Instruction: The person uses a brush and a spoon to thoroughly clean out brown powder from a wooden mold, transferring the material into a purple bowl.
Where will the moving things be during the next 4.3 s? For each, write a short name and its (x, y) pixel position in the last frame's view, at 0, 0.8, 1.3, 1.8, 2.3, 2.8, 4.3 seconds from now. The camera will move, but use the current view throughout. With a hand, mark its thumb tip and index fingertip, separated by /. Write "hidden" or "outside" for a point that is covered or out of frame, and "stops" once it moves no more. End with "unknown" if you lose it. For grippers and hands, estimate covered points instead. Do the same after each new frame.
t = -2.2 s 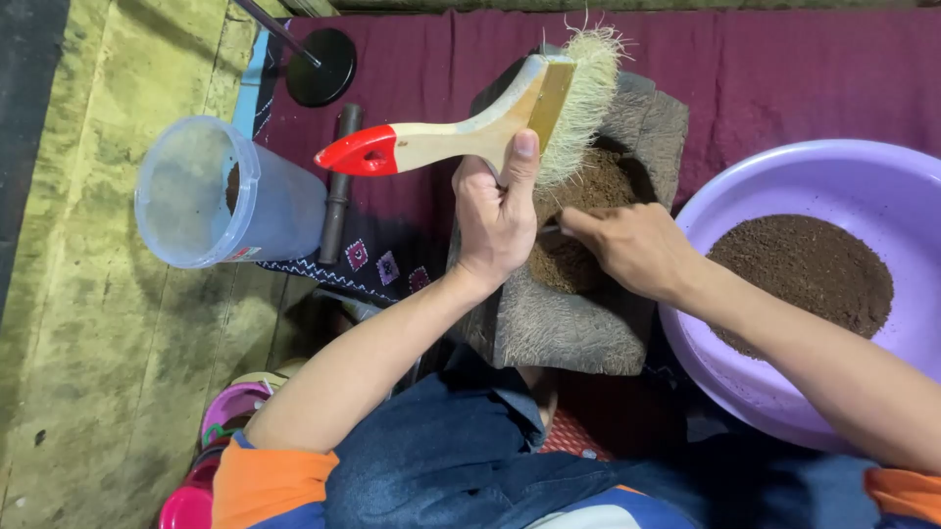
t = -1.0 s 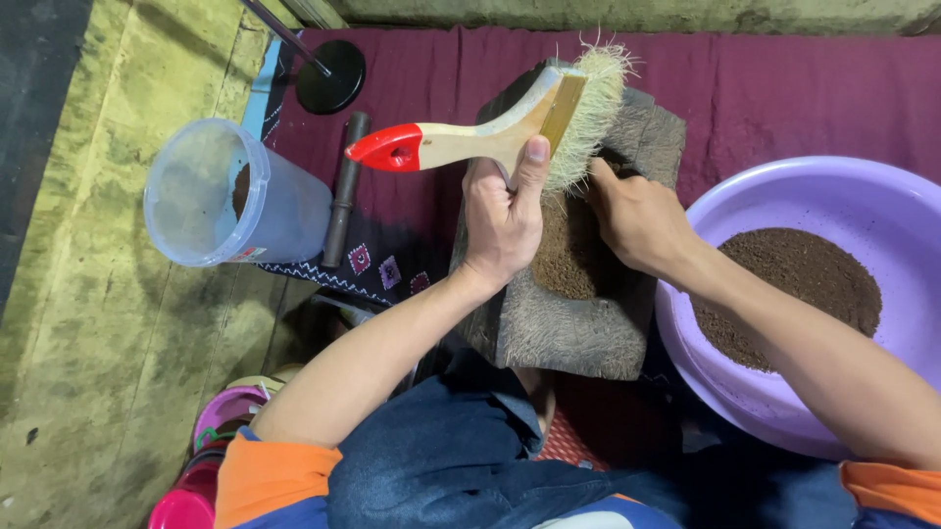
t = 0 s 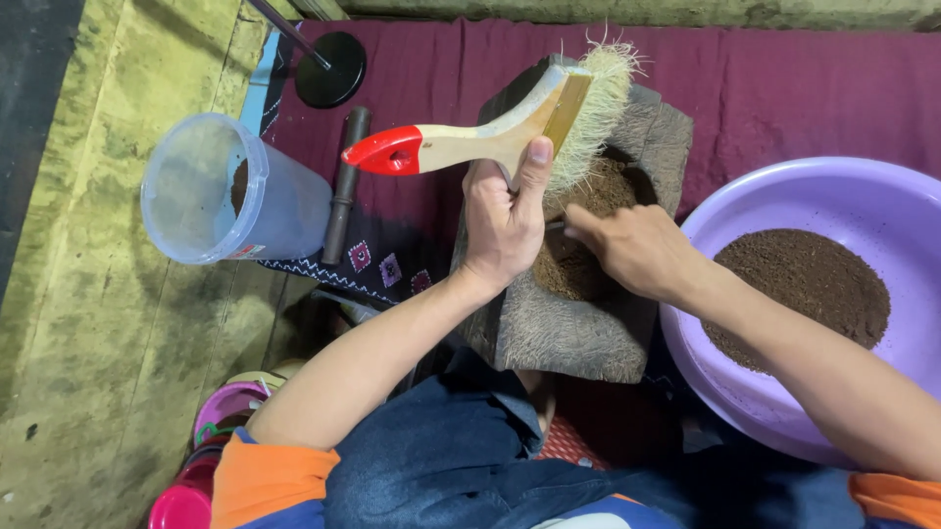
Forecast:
red-tipped wooden paintbrush: (509, 137) (515, 133) (517, 137) (524, 138) (568, 162) (545, 148) (532, 159)
metal spoon: (559, 225) (559, 226) (734, 214) (714, 202) (693, 188) (714, 210) (665, 132)
left hand: (542, 152)/(539, 194) (550, 150)/(546, 181) (550, 155)/(554, 167) (556, 155)/(557, 169) (590, 180)/(581, 186) (561, 165)/(554, 163) (552, 181)/(537, 158)
right hand: (593, 232)/(572, 223) (584, 223)/(577, 222) (668, 240)/(631, 242) (655, 240)/(608, 234) (698, 201)/(687, 175) (728, 212)/(699, 206) (645, 150)/(647, 139)

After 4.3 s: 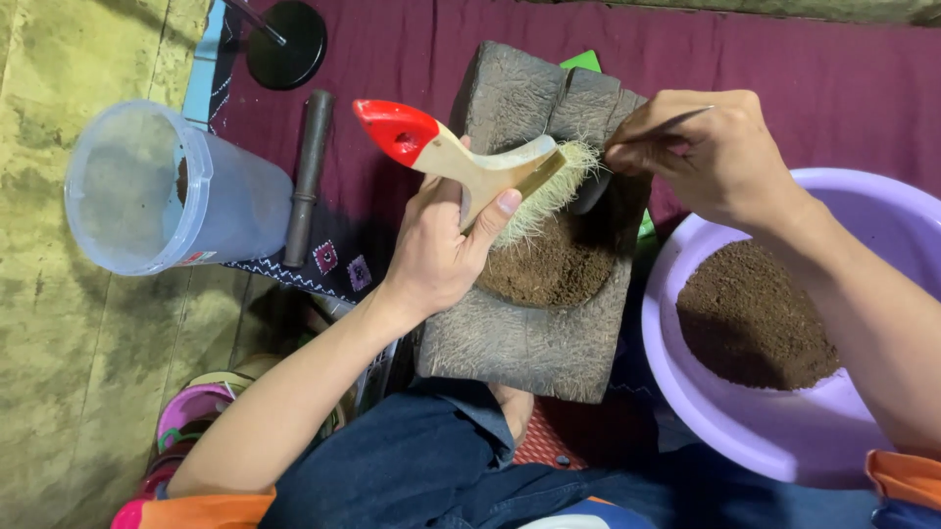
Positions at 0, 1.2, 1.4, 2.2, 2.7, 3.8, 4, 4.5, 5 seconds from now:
red-tipped wooden paintbrush: (485, 175) (487, 172) (485, 169) (546, 221) (608, 250) (466, 179) (443, 171) (430, 182) (438, 185)
metal spoon: (635, 141) (607, 239) (600, 240) (733, 248) (869, 302) (778, 211) (670, 174) (613, 198) (644, 160)
hollowed wooden block mold: (535, 228) (536, 230) (530, 230) (555, 230) (555, 230) (555, 230) (555, 234) (539, 217) (537, 219)
left hand: (506, 201)/(493, 171) (511, 202)/(505, 185) (519, 198)/(494, 214) (568, 260)/(559, 241) (627, 289)/(615, 265) (509, 209)/(506, 179) (491, 196)/(486, 187) (468, 208)/(471, 193) (474, 211)/(476, 198)
right hand: (613, 160)/(615, 149) (601, 234)/(609, 231) (595, 234)/(599, 232) (739, 229)/(745, 231) (881, 293)/(885, 293) (762, 208)/(774, 190) (679, 156)/(666, 156) (620, 198)/(609, 193) (627, 164)/(615, 158)

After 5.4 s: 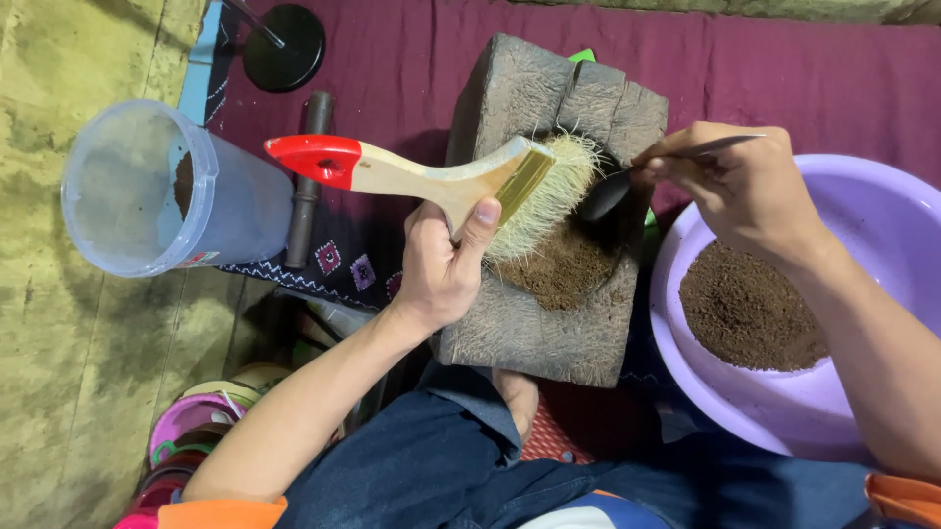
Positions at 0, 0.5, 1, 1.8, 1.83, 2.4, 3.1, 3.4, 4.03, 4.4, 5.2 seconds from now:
red-tipped wooden paintbrush: (456, 185) (448, 185) (449, 183) (461, 187) (462, 186) (459, 187) (485, 197) (489, 193) (454, 175) (450, 180) (440, 176)
metal spoon: (656, 162) (626, 190) (626, 213) (603, 228) (604, 228) (653, 226) (670, 213) (663, 198) (636, 177) (621, 192) (602, 208)
left hand: (490, 209)/(491, 216) (483, 207)/(488, 217) (482, 205)/(490, 207) (500, 209)/(494, 202) (500, 210)/(495, 201) (495, 214)/(493, 202) (520, 225)/(513, 210) (516, 225)/(507, 214) (487, 204)/(488, 195) (483, 204)/(485, 193) (470, 205)/(479, 182)
right hand: (656, 163)/(647, 156) (626, 188)/(621, 188) (618, 210)/(619, 210) (598, 220)/(593, 223) (598, 218)/(594, 222) (647, 213)/(646, 210) (663, 197)/(662, 198) (662, 185)/(662, 184) (630, 180)/(633, 173) (618, 186)/(623, 189) (588, 214)/(587, 205)

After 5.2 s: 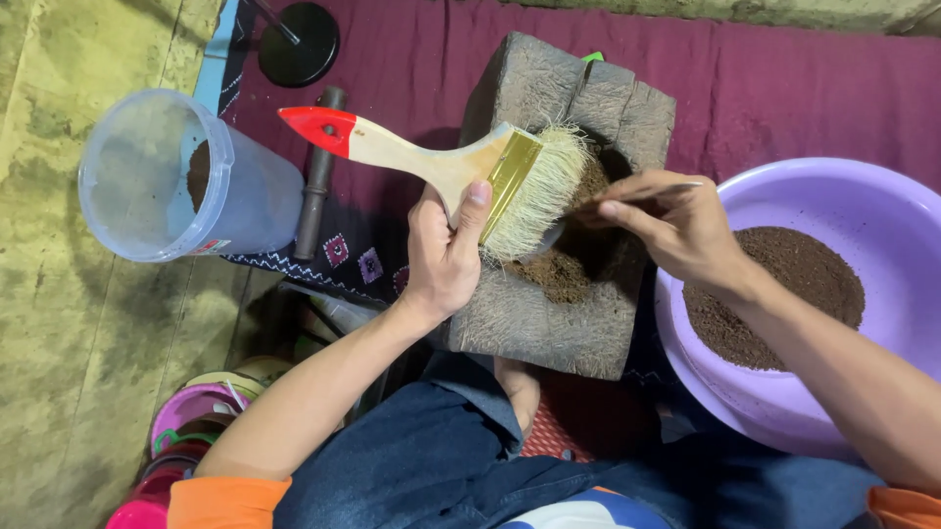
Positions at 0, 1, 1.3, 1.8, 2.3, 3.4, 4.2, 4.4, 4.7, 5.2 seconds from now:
red-tipped wooden paintbrush: (453, 168) (458, 172) (460, 172) (461, 172) (457, 169) (492, 200) (592, 262) (596, 269) (631, 288) (613, 275)
metal spoon: (610, 203) (656, 143) (650, 148) (653, 207) (646, 192) (646, 214) (671, 193) (669, 196) (613, 243) (661, 194)
hollowed wooden block mold: (557, 207) (560, 211) (562, 209) (562, 210) (556, 207) (562, 213) (580, 219) (573, 218) stops
left hand: (482, 196)/(490, 175) (487, 193)/(493, 184) (487, 197)/(492, 186) (488, 195)/(495, 180) (486, 192)/(493, 172) (516, 235)/(517, 217) (579, 297)/(576, 273) (572, 301)/(561, 285) (624, 331)/(612, 316) (614, 299)/(582, 288)
right hand: (596, 209)/(595, 200) (658, 140)/(660, 134) (630, 140)/(629, 139) (650, 217)/(640, 208) (655, 201)/(641, 191) (633, 228)/(633, 231) (641, 231)/(628, 224) (646, 232)/(627, 232) (630, 231)/(626, 226) (629, 221)/(625, 229)

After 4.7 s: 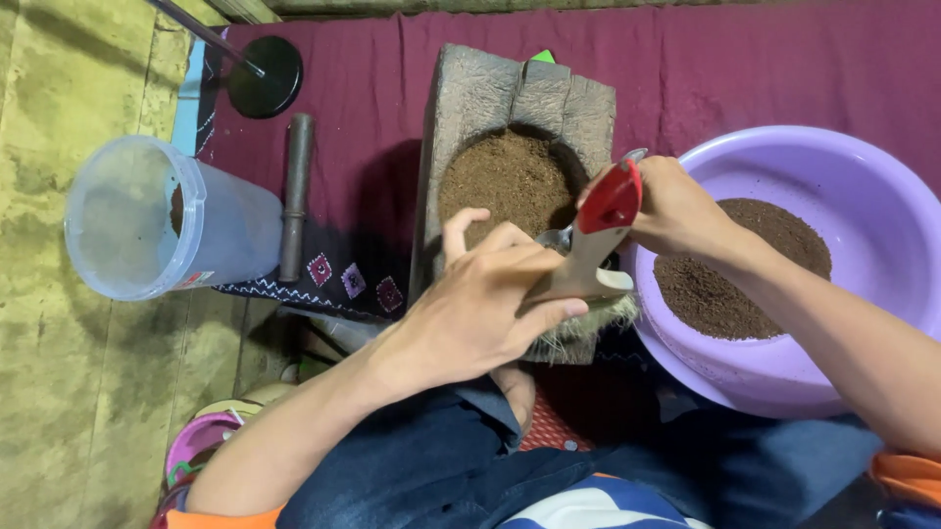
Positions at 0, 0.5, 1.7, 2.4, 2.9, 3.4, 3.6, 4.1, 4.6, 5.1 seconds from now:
red-tipped wooden paintbrush: (581, 267) (567, 257) (512, 210) (399, 153) (410, 164) (443, 175) (442, 177) (465, 179) (444, 184) (447, 192)
metal spoon: (576, 228) (616, 175) (604, 192) (593, 216) (597, 224) (610, 217) (620, 215) (768, 218) (779, 256) (644, 278)
hollowed wooden block mold: (513, 204) (517, 205) (517, 205) (517, 205) (522, 209) (524, 208) (522, 208) (535, 206) (522, 206) (514, 207)
left hand: (576, 310)/(567, 296) (567, 280)/(542, 273) (529, 245)/(499, 223) (429, 171)/(445, 147) (440, 182)/(456, 155) (473, 200)/(484, 187) (475, 200)/(485, 184) (495, 200)/(495, 157) (474, 203)/(476, 202) (482, 212)/(470, 166)
right hand: (591, 214)/(587, 210) (588, 205)/(586, 212) (583, 209)/(586, 217) (586, 213)/(584, 217) (594, 215)/(590, 219) (607, 205)/(606, 207) (626, 205)/(621, 206) (776, 209)/(768, 207) (780, 253)/(778, 248) (641, 280)/(635, 277)

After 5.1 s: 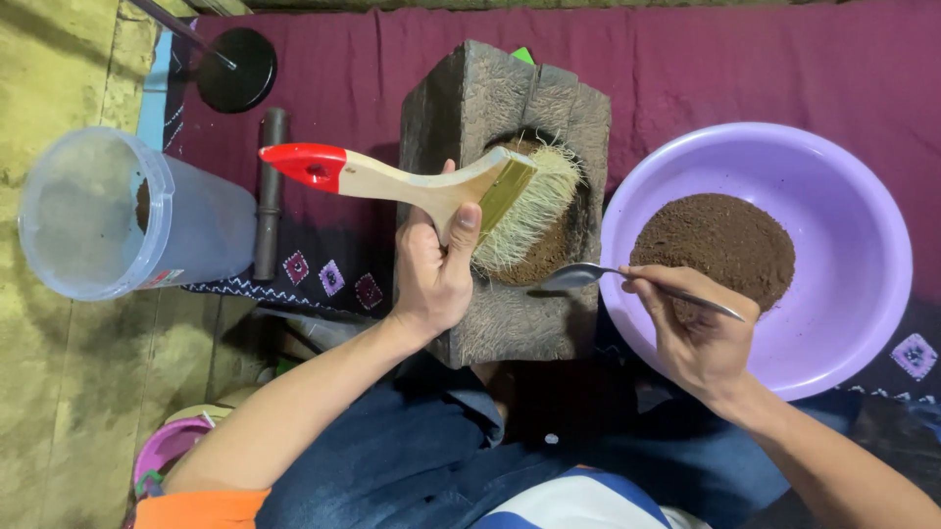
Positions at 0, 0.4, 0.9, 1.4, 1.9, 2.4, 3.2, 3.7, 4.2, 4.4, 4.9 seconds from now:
red-tipped wooden paintbrush: (441, 193) (443, 190) (566, 273) (575, 276) (430, 220) (392, 196) (402, 213) (404, 214) (395, 204) stops
metal spoon: (635, 278) (605, 293) (678, 223) (700, 222) (655, 193) (608, 166) (586, 187) (556, 171) (545, 154) (543, 145) (537, 146)
left hand: (478, 212)/(463, 166) (476, 213)/(462, 165) (560, 298)/(550, 280) (568, 305)/(560, 276) (464, 224)/(453, 183) (428, 209)/(405, 173) (465, 191)/(423, 168) (455, 189)/(389, 126) (449, 187)/(383, 128) (447, 188)/(382, 131) (455, 187)/(394, 128)
right hand: (632, 280)/(626, 276) (603, 291)/(595, 291) (673, 224)/(677, 206) (701, 224)/(708, 211) (649, 197)/(647, 179) (612, 172)/(619, 155) (616, 219)/(599, 177) (567, 196)/(554, 169) (557, 186)/(543, 155) (561, 182)/(545, 152) (554, 186)/(538, 150)

